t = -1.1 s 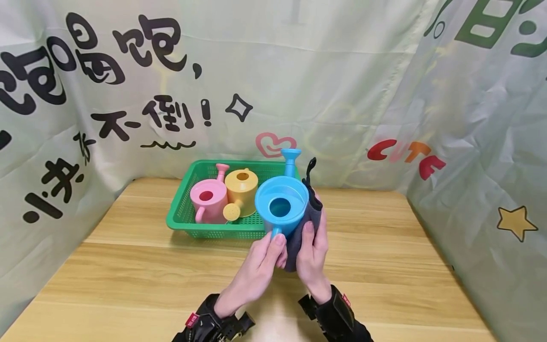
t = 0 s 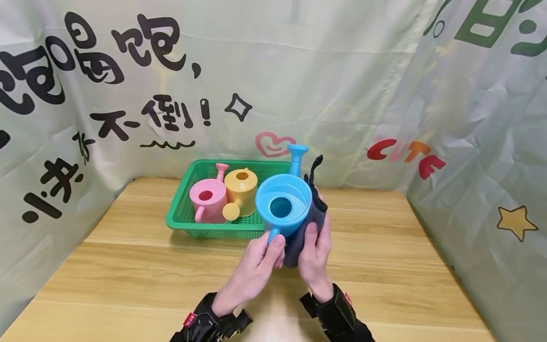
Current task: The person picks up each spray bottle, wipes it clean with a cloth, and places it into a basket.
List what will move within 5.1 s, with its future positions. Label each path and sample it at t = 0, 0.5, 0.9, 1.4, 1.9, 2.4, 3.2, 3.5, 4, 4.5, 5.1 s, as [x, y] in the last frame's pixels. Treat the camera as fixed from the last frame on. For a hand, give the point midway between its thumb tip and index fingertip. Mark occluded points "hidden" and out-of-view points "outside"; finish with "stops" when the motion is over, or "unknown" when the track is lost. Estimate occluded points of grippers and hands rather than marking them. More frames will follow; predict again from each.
blue watering can: [283, 204] [267, 203] [267, 201] [268, 202] [279, 204] [283, 203] [278, 204] [273, 206] [265, 205] [264, 209] [266, 215]
dark gray cloth: [306, 224] [308, 216] [307, 214] [304, 219] [305, 226] [309, 226] [314, 225] [313, 226] [311, 229] [310, 235] [325, 225]
left hand: [287, 249] [265, 237] [261, 232] [268, 238] [282, 248] [282, 245] [280, 248] [275, 247] [266, 246] [264, 248] [265, 250]
right hand: [319, 208] [291, 220] [291, 221] [298, 213] [316, 204] [324, 205] [329, 204] [328, 204] [323, 205] [315, 205] [348, 196]

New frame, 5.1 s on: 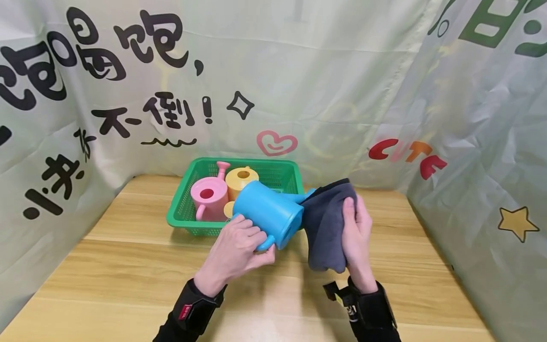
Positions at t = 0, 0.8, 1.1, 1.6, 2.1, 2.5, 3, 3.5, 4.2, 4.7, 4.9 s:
blue watering can: [268, 214] [283, 237] [279, 251] [270, 254] [272, 258] [270, 256] [270, 257] [272, 252] [270, 254] [272, 251] [273, 249]
dark gray cloth: [327, 224] [315, 238] [311, 251] [303, 257] [304, 260] [301, 258] [301, 256] [302, 253] [299, 250] [304, 250] [307, 249]
left hand: [267, 249] [284, 274] [286, 277] [275, 280] [281, 288] [281, 283] [279, 286] [278, 280] [277, 284] [273, 283] [271, 282]
right hand: [350, 195] [313, 207] [293, 227] [283, 244] [277, 240] [275, 241] [275, 240] [277, 231] [274, 238] [281, 226] [286, 223]

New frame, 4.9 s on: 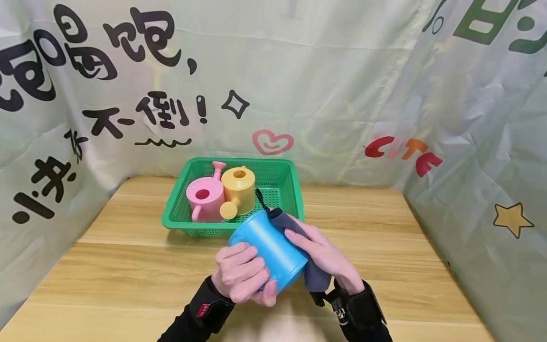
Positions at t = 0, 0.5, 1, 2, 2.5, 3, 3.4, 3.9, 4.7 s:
blue watering can: [269, 250] [268, 255] [269, 261] [263, 253] [270, 257] [273, 258] [268, 257] [264, 250] [270, 257]
dark gray cloth: [304, 249] [301, 253] [292, 249] [289, 247] [298, 254] [302, 255] [292, 250] [299, 248] [298, 252]
left hand: [268, 284] [265, 287] [265, 285] [262, 278] [276, 287] [279, 287] [268, 275] [265, 275] [270, 282]
right hand: [282, 223] [278, 233] [274, 255] [274, 251] [274, 241] [275, 238] [274, 249] [279, 232] [275, 240]

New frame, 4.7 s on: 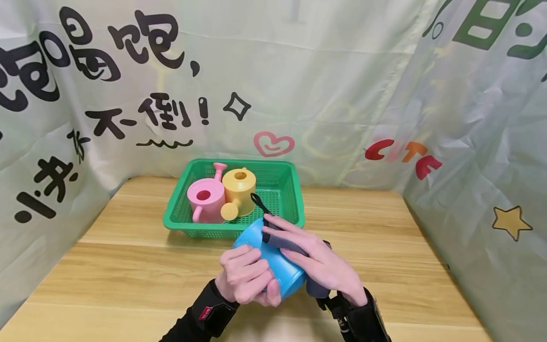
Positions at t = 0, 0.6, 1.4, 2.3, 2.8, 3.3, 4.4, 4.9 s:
blue watering can: [271, 257] [257, 244] [248, 237] [251, 220] [267, 217] [275, 213] stops
dark gray cloth: [299, 254] [303, 248] [302, 236] [327, 224] [320, 215] [312, 212] [309, 216] [307, 220]
left hand: [271, 283] [246, 259] [225, 240] [222, 209] [235, 210] [245, 223] [254, 231] [258, 234]
right hand: [276, 241] [281, 225] [283, 224] [354, 212] [326, 218] [299, 226] [293, 217] [302, 210]

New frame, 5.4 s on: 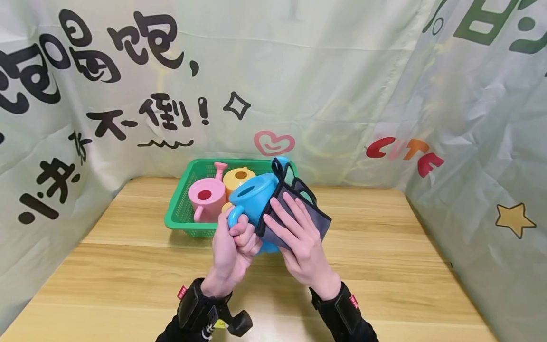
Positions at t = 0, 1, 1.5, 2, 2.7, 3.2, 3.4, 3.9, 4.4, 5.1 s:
blue watering can: [261, 207] [269, 216] [276, 218] [284, 210] [284, 218] [281, 214] [284, 217] [285, 218] [282, 216] [285, 209]
dark gray cloth: [295, 214] [301, 218] [307, 229] [311, 234] [322, 233] [319, 234] [320, 234] [320, 236] [320, 235] [312, 230]
left hand: [238, 222] [251, 229] [262, 235] [280, 253] [280, 265] [280, 261] [281, 264] [283, 266] [281, 263] [272, 250]
right hand: [276, 227] [286, 213] [307, 200] [321, 196] [332, 197] [327, 195] stops

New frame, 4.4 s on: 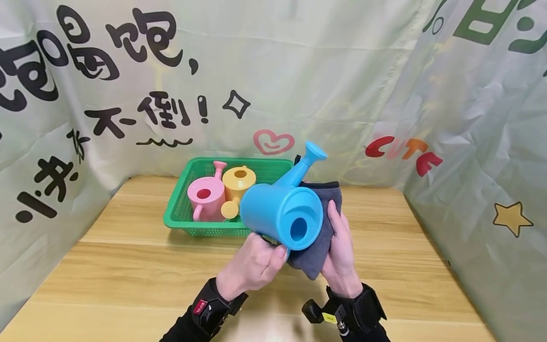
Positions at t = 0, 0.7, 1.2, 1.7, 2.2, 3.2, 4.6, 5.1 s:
blue watering can: [282, 215] [284, 207] [275, 209] [260, 201] [269, 207] [269, 209] [284, 221] [282, 219]
dark gray cloth: [320, 234] [312, 229] [306, 221] [301, 214] [305, 216] [305, 216] [320, 231] [319, 230]
left hand: [280, 262] [272, 248] [259, 239] [240, 228] [248, 229] [248, 228] [261, 237] [258, 236]
right hand: [328, 195] [324, 197] [308, 207] [288, 220] [283, 220] [284, 222] [317, 205] [319, 205]

